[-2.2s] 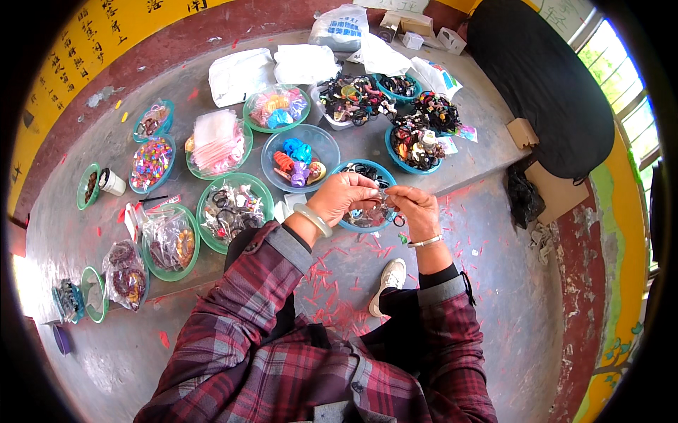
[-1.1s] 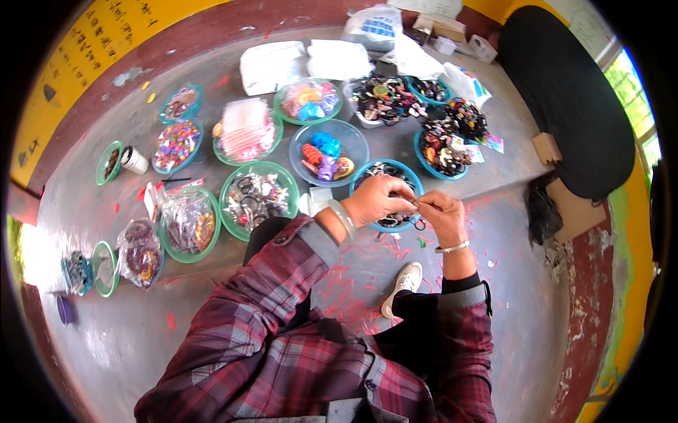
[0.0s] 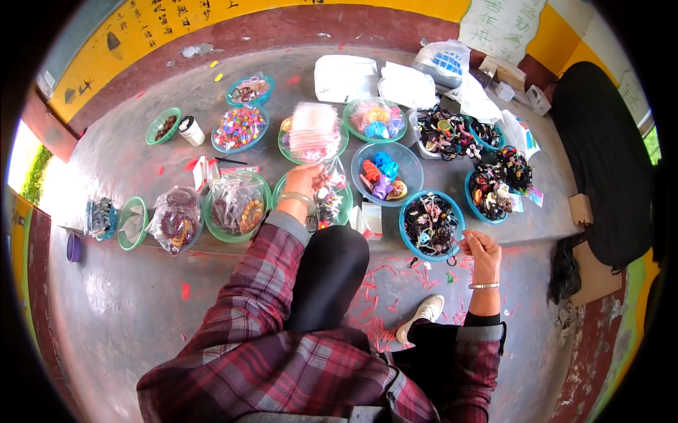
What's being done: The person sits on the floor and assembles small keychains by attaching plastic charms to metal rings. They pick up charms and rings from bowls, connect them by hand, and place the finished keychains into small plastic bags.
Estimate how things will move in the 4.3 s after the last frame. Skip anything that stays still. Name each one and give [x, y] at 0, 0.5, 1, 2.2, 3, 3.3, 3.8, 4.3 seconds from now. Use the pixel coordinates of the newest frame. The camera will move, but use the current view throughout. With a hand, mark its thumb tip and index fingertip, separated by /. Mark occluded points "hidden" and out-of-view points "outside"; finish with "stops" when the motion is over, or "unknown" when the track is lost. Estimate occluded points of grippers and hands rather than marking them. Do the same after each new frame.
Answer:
small clear bag with hair tie inside: [331, 180] [317, 189] hidden hidden hidden hidden hidden hidden
stack of small clear bags with red strips: [367, 221] [367, 221] [367, 221] [367, 227] [452, 222] [452, 221] [448, 223] [450, 235]
left hand: [321, 164]/[323, 164] [299, 170]/[299, 168] [432, 152]/[434, 163] [360, 236]/[357, 236] [442, 222]/[442, 224] [436, 214]/[443, 218] [441, 217]/[447, 218] [444, 229]/[447, 231]
right hand: [472, 235]/[466, 233] [459, 239]/[454, 237] [464, 239]/[459, 238] [444, 244]/[442, 241] [448, 238]/[448, 243] [451, 236]/[449, 241] [455, 234]/[456, 233] [462, 231]/[461, 235]

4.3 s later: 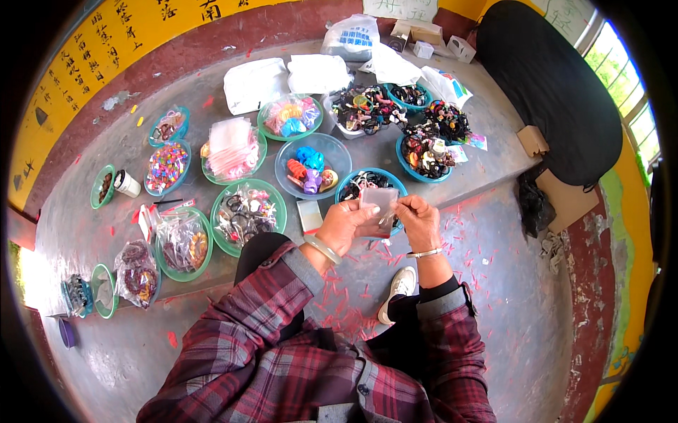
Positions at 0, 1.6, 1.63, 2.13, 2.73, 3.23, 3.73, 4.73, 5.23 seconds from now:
black hair tie with charm: hidden [405, 229] [405, 229] [406, 230] [408, 230] [406, 229] [409, 229] [394, 236] [409, 227]
stack of small clear bags with red strips: [376, 213] [379, 219] [378, 218] [375, 216] [368, 220] [314, 227] [308, 216] stops
single clear bag with red strip: hidden hidden hidden hidden [412, 201] [398, 203] [395, 204] [377, 193] [387, 208]
left hand: [374, 207]/[379, 207] [369, 206]/[379, 210] [368, 205]/[379, 208] [367, 205]/[377, 210] [361, 211]/[369, 214] [308, 227]/[309, 223] [323, 213]/[322, 210] [362, 178]/[367, 180] [380, 196]/[385, 195]
right hand: [394, 203]/[396, 207] [396, 209]/[397, 207] [397, 210]/[397, 207] [395, 215]/[392, 210] [432, 191]/[428, 188] [423, 193]/[419, 192] [421, 195]/[416, 195] [385, 219]/[382, 213] [402, 207]/[400, 201]

